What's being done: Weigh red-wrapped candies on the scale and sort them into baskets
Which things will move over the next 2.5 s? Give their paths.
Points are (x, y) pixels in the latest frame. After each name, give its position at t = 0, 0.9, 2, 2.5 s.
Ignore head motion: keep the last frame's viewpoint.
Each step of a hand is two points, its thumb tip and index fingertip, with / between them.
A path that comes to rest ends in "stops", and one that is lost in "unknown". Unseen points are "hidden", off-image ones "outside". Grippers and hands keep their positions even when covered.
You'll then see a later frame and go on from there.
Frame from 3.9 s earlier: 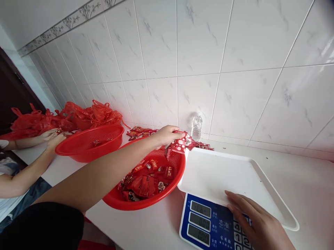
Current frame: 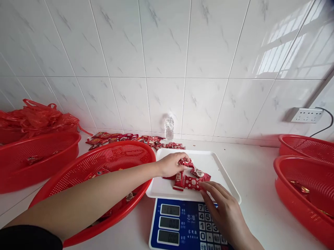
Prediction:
red candy packet with white emblem: (186, 164) (176, 167) (179, 167) (186, 159)
left hand: (186, 167)/(189, 163) (183, 174)/(184, 167) (185, 173)/(182, 168) (182, 168)/(190, 162)
right hand: (204, 192)/(198, 186) (203, 195)/(200, 181) (214, 193)/(215, 178) (218, 190)/(222, 178)

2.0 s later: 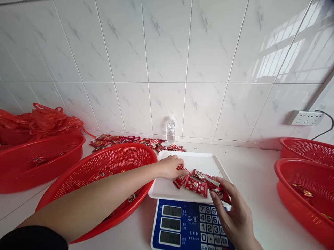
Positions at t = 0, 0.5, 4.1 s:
red candy packet with white emblem: (181, 168) (187, 160) hidden
left hand: (187, 174)/(184, 170) (184, 169)/(192, 164) (136, 184)/(139, 184)
right hand: (214, 194)/(216, 179) (219, 191)/(223, 178) unknown

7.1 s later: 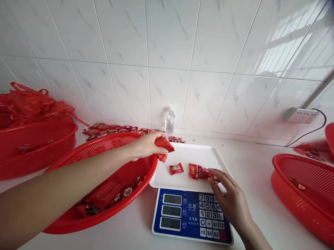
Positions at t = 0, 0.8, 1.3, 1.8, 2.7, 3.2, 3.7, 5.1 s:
large plain red packet: (164, 145) (186, 161) (184, 161) (184, 161) (184, 161) (182, 155) (198, 158) (194, 159)
small red candy with yellow label: (162, 157) (186, 175) stops
left hand: (169, 153)/(169, 144) (184, 160)/(185, 149) (135, 186)/(136, 179) (142, 173)/(140, 174) (174, 204)/(180, 198) (166, 201)/(171, 200) (168, 203)/(173, 203) (168, 206)/(175, 207)
right hand: (212, 181)/(207, 171) (209, 180)/(204, 171) (209, 183)/(205, 173) (209, 181)/(204, 171) (191, 183)/(193, 160) (186, 168)/(183, 163) (209, 162)/(205, 164) (195, 178)/(193, 160)

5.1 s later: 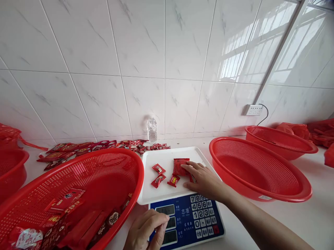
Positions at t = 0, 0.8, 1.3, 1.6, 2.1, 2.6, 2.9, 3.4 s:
large plain red packet: (181, 167) (163, 167) stops
small red candy with yellow label: (174, 181) (174, 181) (174, 181) (174, 181) (166, 180) (182, 175) (188, 174) (212, 156)
left hand: (162, 225)/(169, 223) (164, 223)/(170, 222) (164, 224)/(171, 223) (165, 228)/(172, 226) stops
right hand: (185, 185)/(181, 166) (212, 159)/(211, 153) (192, 179)/(188, 161) (170, 190)/(166, 168) (169, 184)/(166, 174) (183, 178)/(181, 175) (190, 177)/(186, 174) (213, 160)/(211, 158)

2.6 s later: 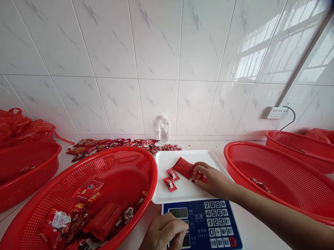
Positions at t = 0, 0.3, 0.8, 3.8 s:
small red candy with yellow label: (199, 177) (204, 176) (229, 160) hidden
right hand: (197, 180)/(195, 176) (204, 179)/(200, 176) (229, 164)/(227, 161) (259, 175)/(253, 167)

